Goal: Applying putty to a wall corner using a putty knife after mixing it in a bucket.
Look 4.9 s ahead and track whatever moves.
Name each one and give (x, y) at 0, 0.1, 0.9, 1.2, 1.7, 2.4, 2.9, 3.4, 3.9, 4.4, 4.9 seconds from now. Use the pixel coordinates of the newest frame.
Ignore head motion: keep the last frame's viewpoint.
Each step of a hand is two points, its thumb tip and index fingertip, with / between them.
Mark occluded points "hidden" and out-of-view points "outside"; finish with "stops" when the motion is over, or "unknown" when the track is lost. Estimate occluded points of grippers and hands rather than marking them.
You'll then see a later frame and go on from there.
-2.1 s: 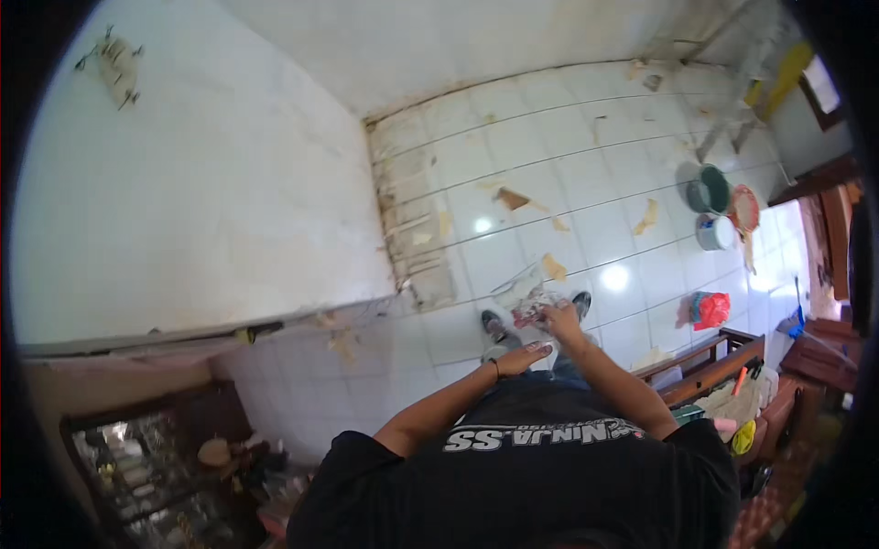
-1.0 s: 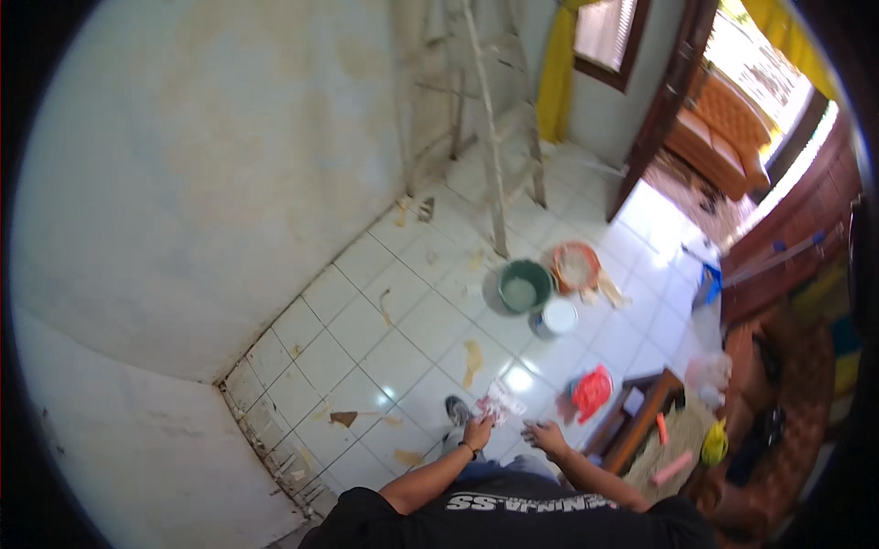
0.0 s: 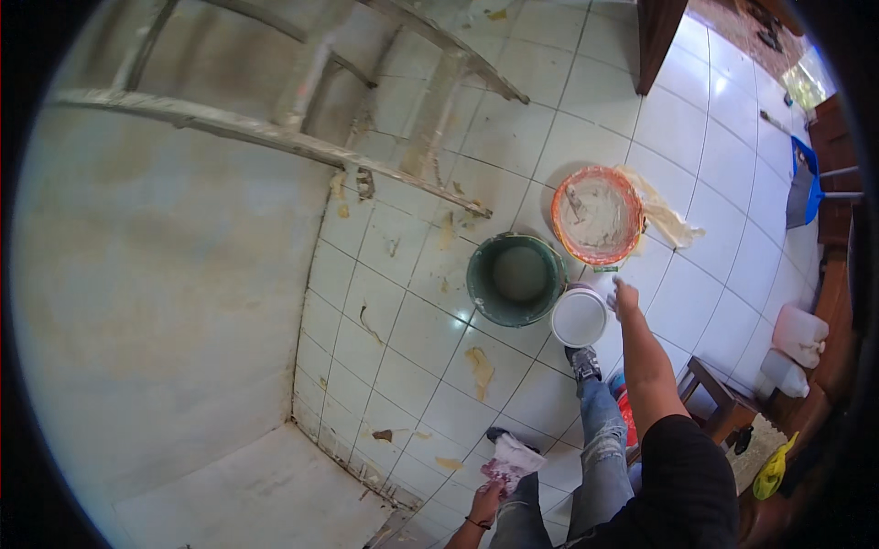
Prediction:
wide putty scraper blade: (514, 460) (527, 455) (531, 457) (517, 466) (511, 485) (487, 453) (466, 441) (466, 441) (466, 437) (460, 455) (463, 456)
orange putty bucket: (597, 215) (597, 215) (650, 252) (574, 370) (495, 413) (515, 394) (502, 406) (488, 416) (476, 430) (442, 444) (442, 444)
small putty knife: (575, 206) (575, 206) (575, 206) (575, 206) (575, 206) (537, 383) (538, 394) (538, 398) (530, 408) (574, 425) (572, 418)
left hand: (497, 483)/(503, 484) (510, 474)/(516, 475) (519, 477)/(526, 478) (512, 484)/(520, 485) (511, 500)/(520, 503) (489, 468)/(495, 464) (473, 450)/(477, 443) (472, 451)/(477, 444) (470, 449)/(475, 442) (458, 467)/(459, 460) (458, 467)/(457, 459)
right hand: (612, 281)/(613, 286) (625, 262)/(623, 268) (688, 296)/(688, 293) (629, 377)/(632, 369) (515, 385)/(512, 374) (506, 415)/(515, 399) (509, 418)/(512, 408) (511, 416)/(512, 408) (508, 427)/(515, 425) (496, 456)/(495, 451) (518, 442)/(510, 435)

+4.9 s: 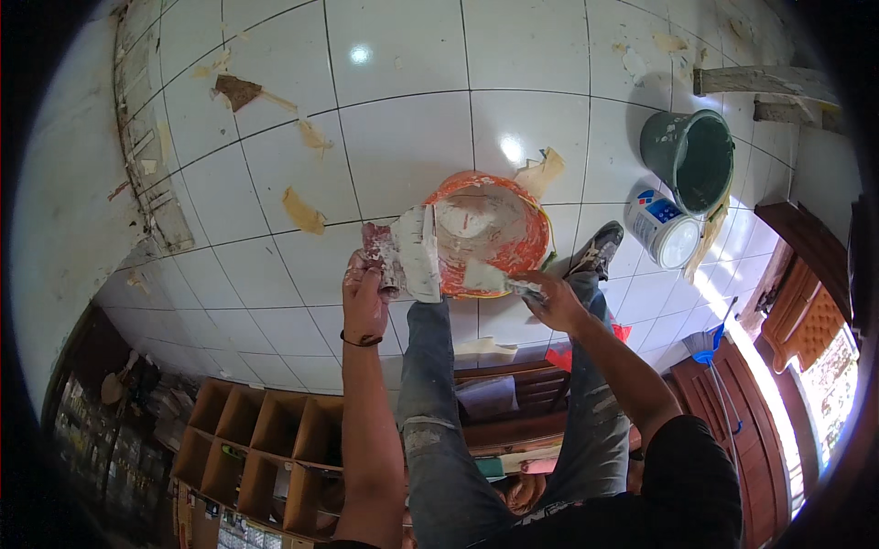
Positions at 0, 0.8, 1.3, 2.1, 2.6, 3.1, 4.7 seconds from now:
wide putty scraper blade: (404, 254) (406, 231) (392, 233) (397, 227) (399, 254) (412, 237) (63, 405)
small putty knife: (497, 280) (488, 216) (430, 239) (464, 204) (468, 233) (483, 241) hidden
left hand: (377, 269)/(379, 249) (385, 247)/(388, 230) (374, 250)/(376, 231) (380, 244)/(382, 223) (386, 271)/(385, 251) (389, 262)/(391, 232) (127, 421)/(128, 414)
right hand: (524, 296)/(517, 274) (472, 235)/(480, 231) (437, 239)/(436, 239) (459, 220)/(458, 207) (484, 257)/(477, 246) (509, 264)/(495, 238) (66, 410)/(69, 407)

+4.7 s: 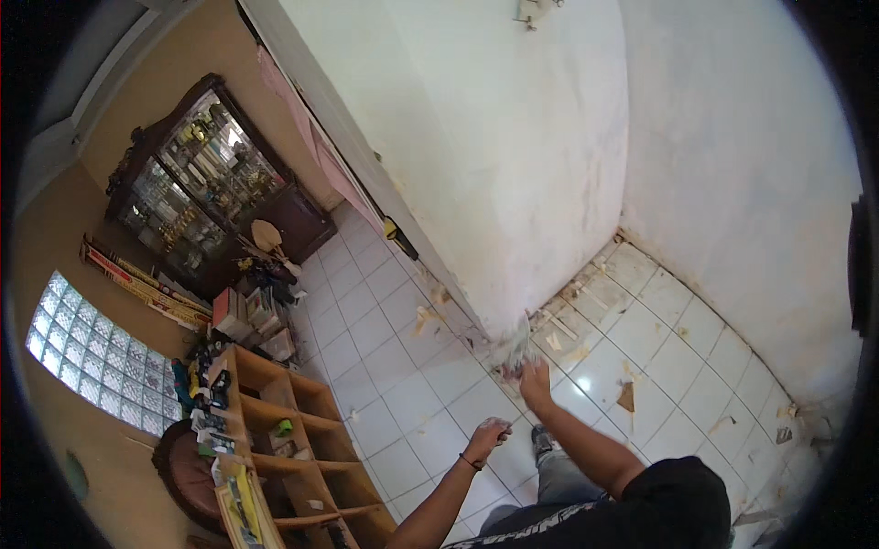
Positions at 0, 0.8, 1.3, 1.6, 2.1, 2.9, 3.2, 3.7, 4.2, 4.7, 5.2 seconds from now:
wide putty scraper blade: (516, 349) (421, 196) (403, 154) (437, 215) (419, 252) (391, 169) (411, 184) (439, 176) (412, 144) (445, 226) (418, 246)
left hand: (505, 423)/(510, 424) (397, 395)/(399, 395) (417, 376)/(419, 379) (431, 399)/(433, 400) (422, 402)/(425, 404) (396, 344)/(395, 346) (412, 340)/(412, 344) (403, 347)/(404, 351) (416, 343)/(416, 346) (420, 380)/(422, 382) (404, 369)/(406, 371)
right hand: (522, 359)/(513, 357) (423, 224)/(421, 198) (411, 187)/(398, 159) (446, 241)/(439, 215) (422, 259)/(416, 251) (388, 182)/(396, 165) (405, 207)/(413, 181) (435, 216)/(438, 180) (430, 168)/(405, 134) (460, 249)/(445, 223) (434, 247)/(424, 243)

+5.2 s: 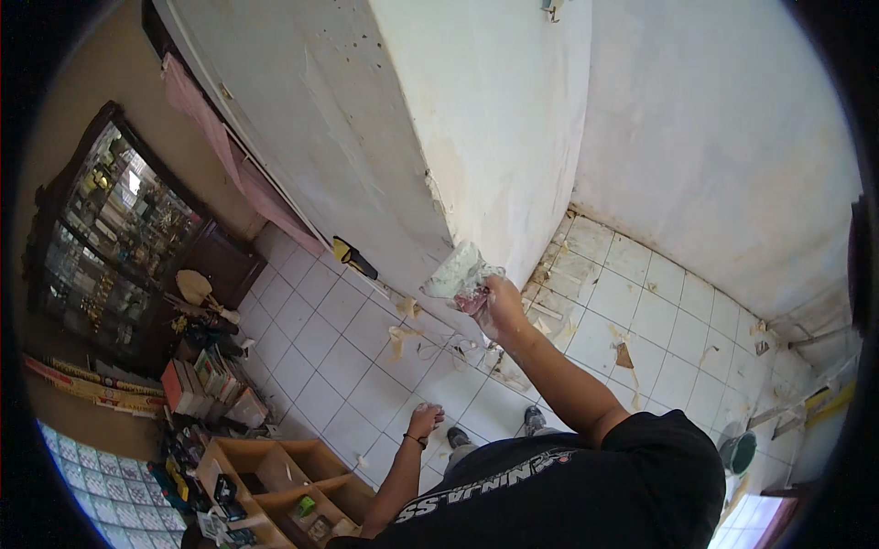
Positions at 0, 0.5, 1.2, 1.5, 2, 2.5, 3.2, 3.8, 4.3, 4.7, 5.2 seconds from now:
wide putty scraper blade: (460, 277) (462, 188) (485, 262) (490, 201) (489, 249) (465, 139) (503, 228) (455, 237) (486, 241) (478, 285) (478, 277)
left hand: (438, 408)/(440, 408) (428, 397)/(430, 399) (402, 406)/(405, 408) (396, 405)/(398, 407) (406, 399)/(406, 404) (423, 395)/(424, 395) (423, 405)/(424, 408) (404, 408)/(405, 410) (383, 380)/(384, 382) (402, 382)/(403, 385) (380, 365)/(381, 365)
right hand: (483, 275)/(467, 271) (455, 226)/(443, 187) (485, 285)/(487, 252) (483, 220)/(492, 182) (493, 255)/(491, 249) (480, 121)/(466, 129) (516, 235)/(504, 230) (452, 268)/(470, 237) (488, 250)/(492, 239) (484, 303)/(478, 278) (479, 291)/(472, 285)

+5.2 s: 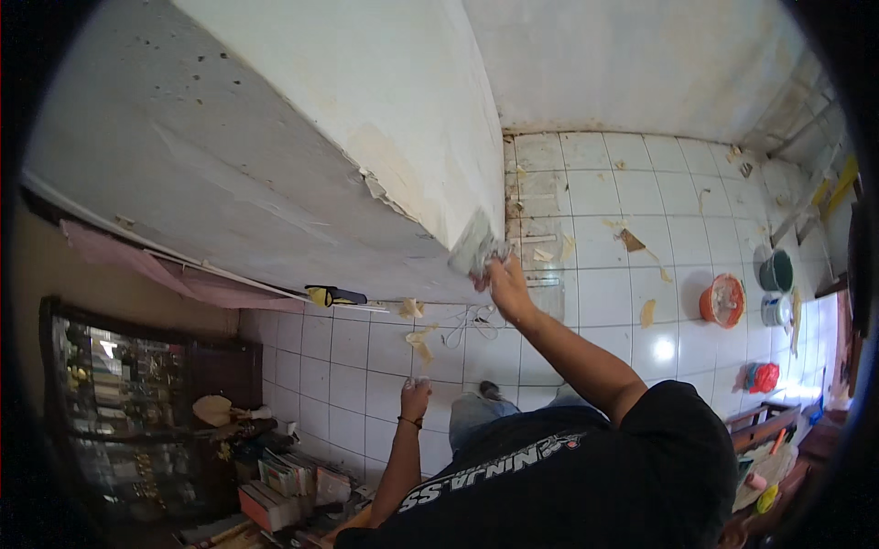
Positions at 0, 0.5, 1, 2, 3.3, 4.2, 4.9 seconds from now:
wide putty scraper blade: (477, 250) (477, 271) (473, 270) (457, 200) (464, 252) (496, 260) (499, 266)
left hand: (426, 382)/(427, 381) (321, 215)/(290, 191) (322, 214)/(288, 194) (329, 209)/(299, 183) (324, 212)/(293, 190) stops
right hand: (487, 263)/(475, 261) (469, 289)/(477, 260) (470, 293)/(468, 271) (459, 238)/(438, 209) (467, 283)/(452, 257) (487, 278)/(499, 259) (508, 267)/(515, 258)

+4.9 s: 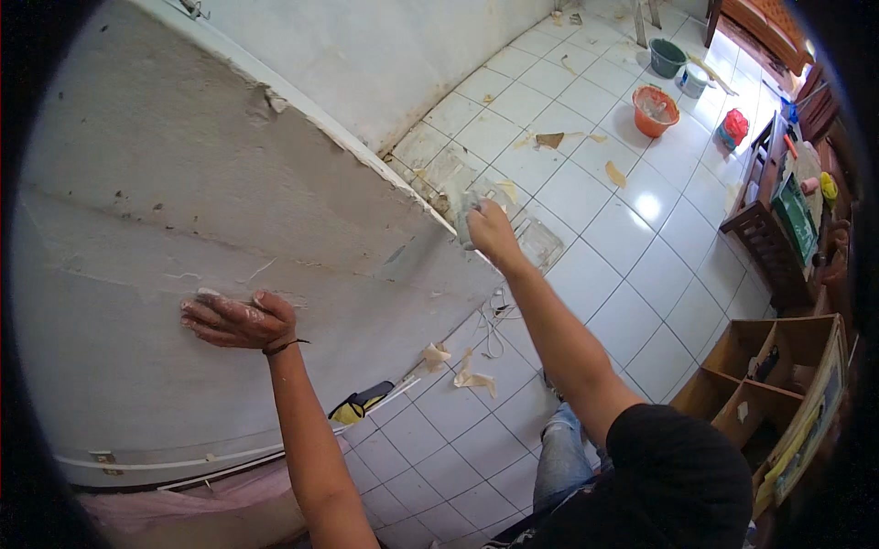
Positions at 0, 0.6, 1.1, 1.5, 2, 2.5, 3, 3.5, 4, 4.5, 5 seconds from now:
wide putty scraper blade: (468, 217) (386, 207) (449, 252) (355, 246) (359, 232) (272, 165) (317, 44) (403, 199) (310, 73) (310, 138) (365, 135)
right hand: (477, 208)/(474, 198) (384, 243)/(383, 200) (440, 268)/(436, 247) (370, 276)/(371, 235) (372, 254)/(372, 209) (293, 205)/(277, 146) (357, 87)/(314, 25) (418, 218)/(398, 175) (337, 92)/(290, 61) (348, 161)/(293, 135) (415, 142)/(355, 124)

